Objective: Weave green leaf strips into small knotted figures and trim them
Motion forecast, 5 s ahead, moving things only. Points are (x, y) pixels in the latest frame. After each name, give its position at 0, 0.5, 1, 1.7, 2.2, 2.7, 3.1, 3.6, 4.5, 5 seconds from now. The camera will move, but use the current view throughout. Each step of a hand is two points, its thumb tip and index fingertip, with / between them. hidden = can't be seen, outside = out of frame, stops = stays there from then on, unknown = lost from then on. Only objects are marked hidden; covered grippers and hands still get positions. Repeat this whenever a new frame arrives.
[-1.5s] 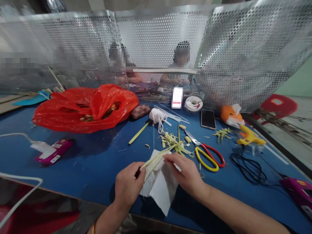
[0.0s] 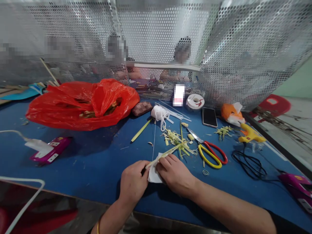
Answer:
pale tapered leaf husk: (161, 157) (149, 158) (142, 130) (149, 114) (150, 114) (165, 125) (182, 138) (174, 137) (182, 137) (187, 132)
white tissue sheet: (156, 171) (162, 157) (163, 172) (171, 173) (171, 173) (163, 175) (179, 158) (192, 150) (173, 180) (173, 180)
left hand: (149, 165)/(154, 166) (135, 163)/(139, 164) (127, 137)/(130, 135) (141, 119)/(142, 120) (140, 120)/(143, 121) (154, 128)/(156, 131) (170, 141)/(173, 145) (164, 136)/(167, 141) (170, 142)/(172, 142) (177, 146)/(180, 153)
right hand: (159, 170)/(158, 170) (174, 155)/(171, 157) (169, 166)/(172, 170) (146, 128)/(146, 125) (172, 107)/(172, 106) (170, 163)/(166, 166) (180, 148)/(172, 143) (195, 135)/(189, 134) (176, 144)/(175, 147) (181, 140)/(182, 147)

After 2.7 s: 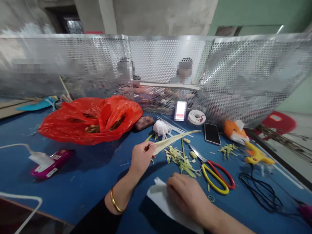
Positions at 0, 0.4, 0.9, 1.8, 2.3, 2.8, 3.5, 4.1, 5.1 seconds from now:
pale tapered leaf husk: (167, 142) (184, 157) (176, 155) (185, 156) (189, 151) (177, 147) (165, 161) (164, 157) (170, 162)
white tissue sheet: (165, 199) (182, 180) (196, 171) (175, 207) stops
left hand: (156, 145)/(158, 148) (172, 160)/(175, 164) (167, 154)/(170, 159) (172, 160)/(175, 160) (179, 165)/(183, 174) (180, 165)/(179, 163) (162, 146)/(162, 148) (148, 136)/(147, 137) (172, 158)/(171, 165)
right hand: (172, 185)/(168, 188) (182, 168)/(175, 162) (198, 154)/(192, 152) (179, 164)/(177, 166) (183, 159)/(185, 167) (182, 165)/(182, 168) (179, 176)/(179, 182) (181, 169)/(180, 174) (180, 171)/(182, 165)

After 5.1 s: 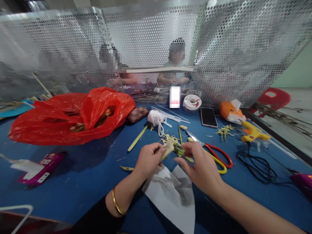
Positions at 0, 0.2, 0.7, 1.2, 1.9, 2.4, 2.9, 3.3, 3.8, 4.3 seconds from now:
pale tapered leaf husk: (166, 151) (162, 146) (160, 142) (164, 149) (166, 174) (172, 183) (170, 183) (170, 183) (170, 180) (167, 178)
white tissue sheet: (172, 195) (163, 192) (177, 189) stops
red and yellow handled scissors: (211, 151) (211, 151) (211, 151) (204, 148) (209, 151) stops
left hand: (167, 148)/(167, 155) (162, 144)/(162, 150) (161, 144)/(161, 146) (167, 148)/(166, 151) (174, 155)/(174, 158) (176, 157)/(175, 157) (175, 155)/(174, 161) (173, 154)/(173, 162) (176, 153)/(174, 159) (175, 156)/(174, 159)
right hand: (176, 159)/(178, 154) (171, 189)/(170, 185) (203, 151)/(202, 148) (201, 148)/(201, 142) (177, 155)/(179, 155) (175, 158)/(179, 160) (174, 157)/(177, 160) (174, 157)/(177, 159) (175, 154)/(178, 156) (174, 155)/(177, 156)

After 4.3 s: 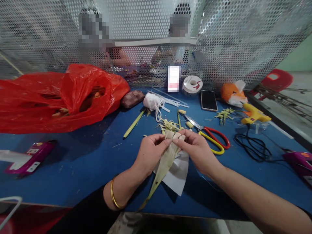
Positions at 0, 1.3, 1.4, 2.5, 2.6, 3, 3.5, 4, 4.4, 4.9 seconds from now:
pale tapered leaf husk: (165, 162) (160, 164) (160, 164) (155, 158) (157, 158) (162, 147) (149, 140) (158, 141) (174, 138) (169, 140)
narrow pale leaf strip: hidden hidden hidden (171, 149) (175, 148) (189, 137) (293, 151) (197, 114) (179, 120) (179, 120)
left hand: (173, 140)/(172, 143) (176, 142)/(174, 145) (176, 142)/(174, 143) (169, 132)/(165, 139) (170, 133)/(167, 139) (166, 134)/(164, 137) (154, 125)/(152, 129) (165, 131)/(164, 135) (174, 144)/(172, 149) (173, 141)/(169, 146)
right hand: (173, 140)/(175, 140) (173, 141)/(176, 143) (174, 141)/(177, 143) (179, 151)/(173, 152) (181, 148)/(177, 149) (194, 135)/(192, 134) (305, 145)/(285, 168) (200, 118)/(203, 113) (187, 130)/(185, 127) (204, 134)/(204, 128)

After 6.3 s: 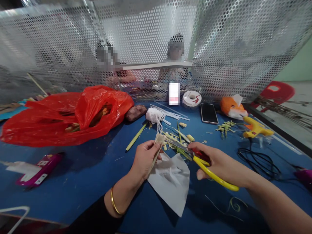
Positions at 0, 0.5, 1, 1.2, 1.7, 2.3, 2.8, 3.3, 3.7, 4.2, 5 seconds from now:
pale tapered leaf husk: (157, 148) (160, 156) (160, 156) (160, 158) (160, 159) (158, 158) (174, 155) (175, 126) (164, 136) (167, 138) (168, 141)
red and yellow handled scissors: (197, 160) (194, 163) (196, 162) (194, 162) (195, 163) (212, 149) (222, 152) stops
left hand: (164, 142)/(162, 148) (168, 147)/(167, 152) (169, 146)/(167, 152) (169, 147)/(167, 153) (170, 149)/(168, 154) (168, 147)/(165, 151) (179, 157)/(173, 160) (170, 131)/(166, 137) (178, 143)/(177, 146) (178, 145)/(178, 148) (185, 151)/(180, 149)
right hand: (192, 174)/(187, 152) (187, 169)/(183, 158) (189, 168)/(184, 157) (187, 175)/(183, 157) (188, 166)/(185, 156) (214, 150)/(217, 149) (179, 154)/(180, 151) (190, 135)/(190, 142) (180, 143)/(182, 154) (179, 152)/(182, 154) (180, 149)/(185, 155)

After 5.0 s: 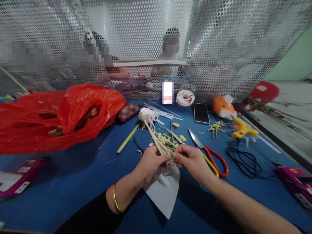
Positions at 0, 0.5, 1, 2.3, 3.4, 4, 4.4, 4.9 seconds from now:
pale tapered leaf husk: (159, 144) (160, 142) (161, 144) (165, 141) (170, 139) (171, 139) (171, 137) (167, 139)
left hand: (176, 155)/(172, 152) (177, 161)/(173, 157) (175, 162)/(173, 158) (172, 151)/(170, 158) (174, 155)/(176, 160) (177, 154)/(175, 154) (177, 156)/(175, 155) (173, 153)/(172, 153)
right hand: (171, 153)/(176, 158) (171, 156)/(176, 162) (183, 143)/(185, 149) (178, 159)/(168, 162) (176, 156)/(175, 158) (174, 155)/(179, 151) (174, 155)/(179, 150) (176, 155)/(172, 157)

